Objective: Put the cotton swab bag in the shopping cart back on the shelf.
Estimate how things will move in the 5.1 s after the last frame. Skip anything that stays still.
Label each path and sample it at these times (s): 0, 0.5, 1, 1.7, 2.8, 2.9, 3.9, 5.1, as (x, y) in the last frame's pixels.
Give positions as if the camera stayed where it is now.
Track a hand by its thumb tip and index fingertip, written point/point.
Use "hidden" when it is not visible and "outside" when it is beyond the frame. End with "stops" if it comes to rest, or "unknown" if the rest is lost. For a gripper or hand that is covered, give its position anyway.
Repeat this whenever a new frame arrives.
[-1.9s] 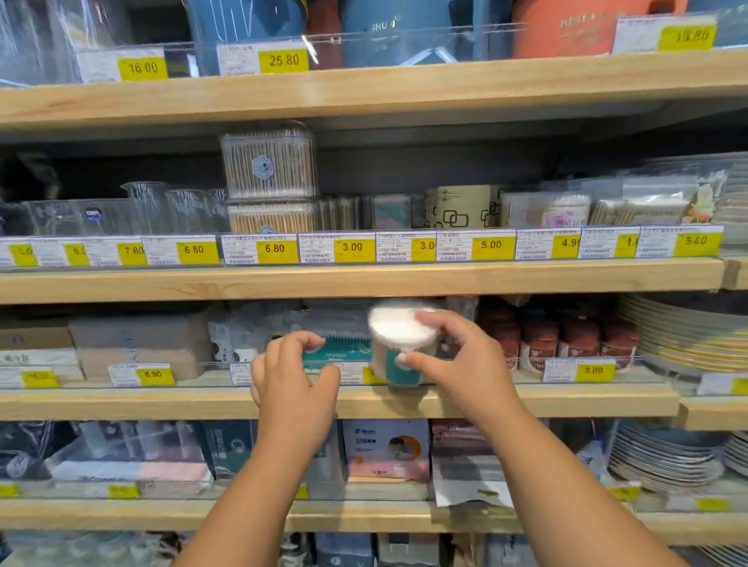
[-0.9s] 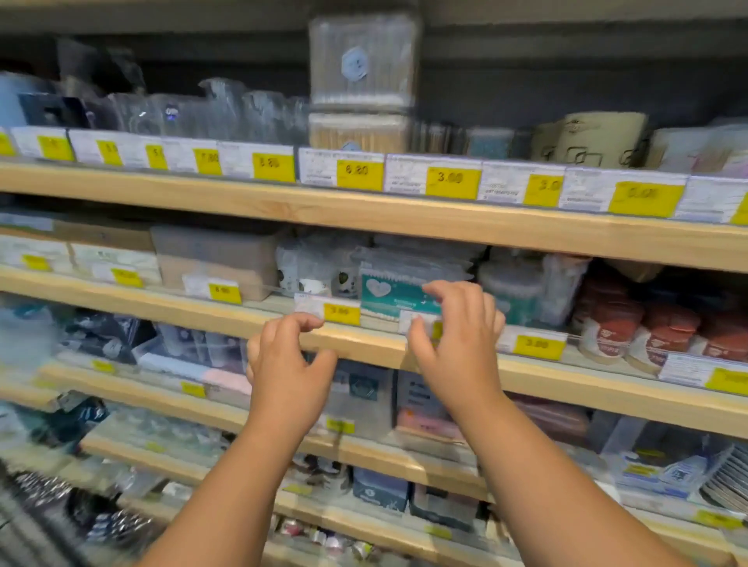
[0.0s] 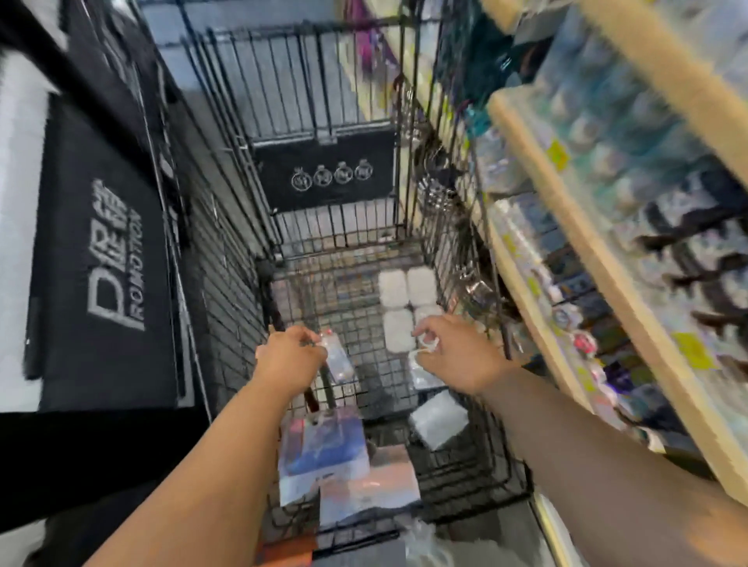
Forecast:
white and pink cotton swab bag: (323, 452) (331, 449) (335, 449) (360, 424) (461, 264) (542, 236) outside outside
peach and blue cotton swab bag: (372, 485) (372, 485) (369, 490) (368, 482) (517, 342) (614, 325) outside hidden
left hand: (319, 343)/(316, 340) (334, 420)/(322, 428) (328, 419)/(311, 413) (342, 428)/(335, 432) (423, 218)/(422, 234) (472, 185)/(479, 205) outside outside
right hand: (417, 349)/(410, 330) (381, 397)/(381, 395) (391, 449)/(392, 456) (384, 486)/(401, 485) (555, 318)/(544, 294) (661, 306)/(650, 275) outside unknown

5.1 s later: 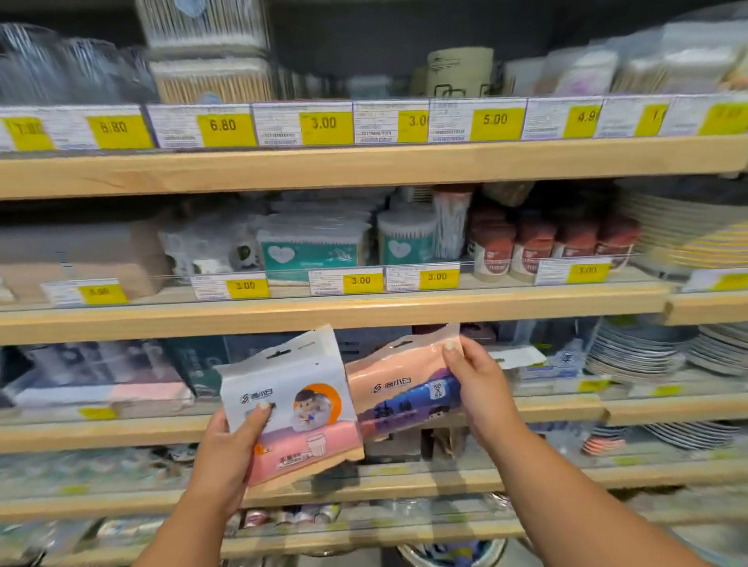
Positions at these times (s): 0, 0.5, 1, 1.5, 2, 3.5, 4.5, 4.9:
white and pink cotton swab bag: (291, 409) (273, 424) (340, 400) (375, 379) (385, 370) (373, 362) (366, 360) (366, 361)
peach and blue cotton swab bag: (406, 383) (393, 366) (435, 362) (468, 354) (469, 356) (465, 354) stops
left hand: (268, 406)/(267, 394) (245, 426)/(242, 410) (320, 402)/(310, 381) (357, 375)/(348, 356) (366, 348)/(355, 353) (345, 344)/(335, 357) (380, 406)/(396, 350) (385, 436)/(402, 363)
right hand: (447, 346)/(435, 345) (429, 334)/(425, 336) (477, 335)/(470, 338) (507, 330)/(501, 323) (495, 333)/(494, 336) (409, 387)/(415, 375) (461, 367)/(470, 377) (474, 357)/(484, 378)

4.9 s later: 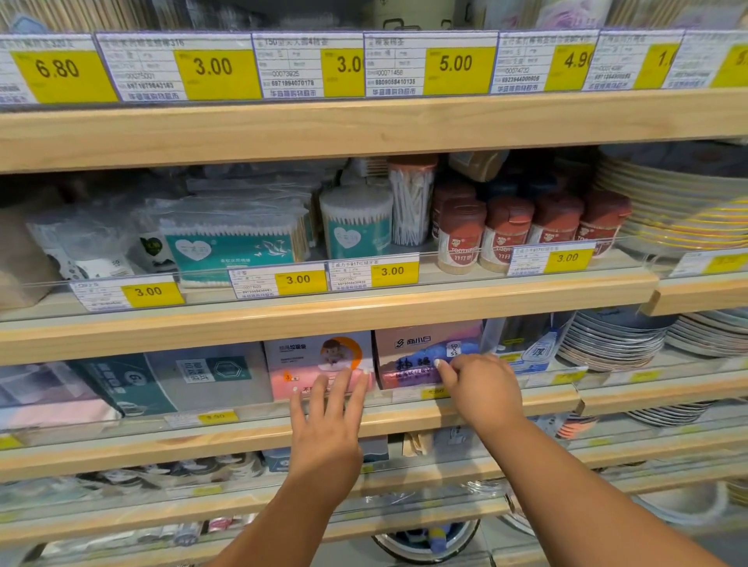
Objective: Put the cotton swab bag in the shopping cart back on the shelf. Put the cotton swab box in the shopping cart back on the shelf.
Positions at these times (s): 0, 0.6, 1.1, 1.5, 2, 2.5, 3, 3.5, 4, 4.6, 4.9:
peach and blue cotton swab bag: (428, 355) (433, 354) (433, 355) (425, 357) (423, 356) (431, 354) (433, 354) (434, 356) (408, 363) stops
left hand: (342, 449)/(360, 366) (372, 450)/(403, 379) (364, 445)/(399, 379) (367, 449)/(399, 381) (316, 465)/(328, 404) (342, 464)/(349, 387) (326, 444)/(326, 364) (317, 452)/(322, 367) outside/(123, 492) outside outside
right hand: (440, 355)/(453, 377) (461, 391)/(473, 348) (469, 389)/(479, 343) (446, 367)/(458, 362) (450, 371)/(451, 365) (431, 396)/(422, 346) (408, 395)/(403, 351) (373, 394)/(355, 346) (185, 494)/(141, 461) outside outside

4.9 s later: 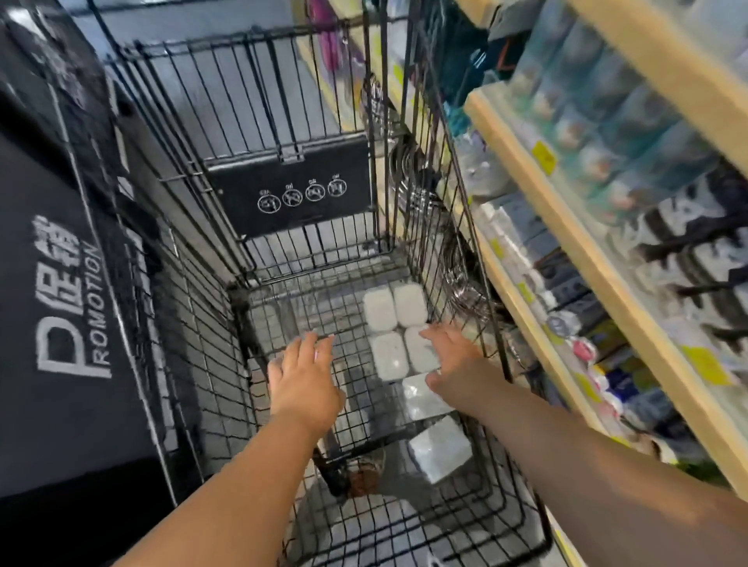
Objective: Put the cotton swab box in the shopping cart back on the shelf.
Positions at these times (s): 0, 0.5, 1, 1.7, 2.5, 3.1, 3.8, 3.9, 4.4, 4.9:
clear cotton swab box, teal-pink label: (380, 310) (380, 310) (368, 312) (338, 248) hidden hidden hidden hidden hidden hidden
clear cotton swab box, teal-pink label: (389, 355) (389, 355) (380, 349) (421, 267) hidden hidden hidden hidden hidden hidden
left hand: (339, 380)/(328, 326) (360, 314)/(395, 289) (353, 325)/(387, 286) (361, 265)/(325, 219) unknown
right hand: (430, 370)/(415, 328) (378, 359)/(393, 328) (375, 370)/(383, 326) (421, 288)/(441, 220) unknown

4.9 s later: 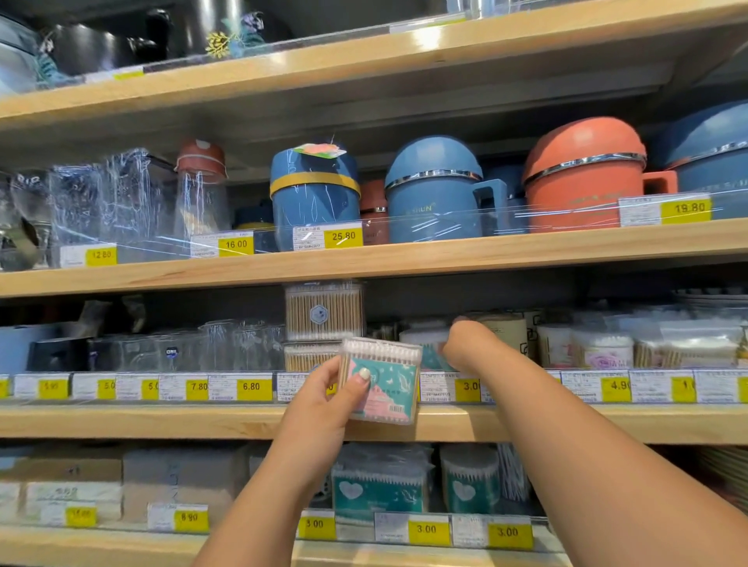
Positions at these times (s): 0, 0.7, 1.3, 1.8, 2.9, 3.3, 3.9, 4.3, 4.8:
clear cotton swab box, teal-pink label: (380, 381) (431, 331) (433, 356) (427, 366) hidden hidden hidden hidden hidden
left hand: (365, 370)/(367, 358) (422, 327)/(400, 318) (424, 358)/(420, 340) (430, 367)/(431, 354) (471, 383)/(449, 356) (458, 350)/(444, 364) (461, 352)/(436, 350) (453, 345)/(447, 331) outside/(199, 538)
right hand: (447, 345)/(459, 331) (448, 337)/(457, 308) (446, 359)/(440, 347) (448, 374)/(448, 353) (475, 362)/(467, 339) (486, 364)/(483, 363) (499, 376)/(486, 368) (486, 355)/(478, 342) (270, 533)/(258, 481)

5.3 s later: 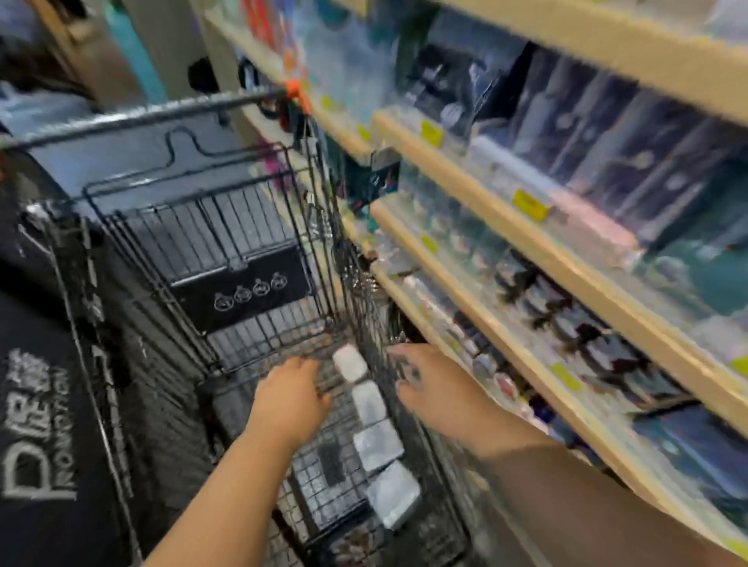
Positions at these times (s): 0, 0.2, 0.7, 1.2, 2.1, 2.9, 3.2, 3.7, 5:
clear cotton swab box, white top: (349, 362) (349, 362) (353, 359) (334, 378) (426, 137) hidden hidden hidden hidden
clear cotton swab box, white top: (368, 402) (368, 402) (368, 402) (359, 407) (528, 216) hidden hidden hidden hidden
left hand: (330, 388)/(320, 358) (319, 393)/(315, 366) (327, 376)/(357, 344) (326, 387)/(328, 362) (479, 122)/(378, 41) unknown
right hand: (393, 378)/(383, 343) (347, 392)/(347, 369) (358, 401)/(364, 368) (363, 418)/(354, 366) (556, 200)/(626, 84) unknown

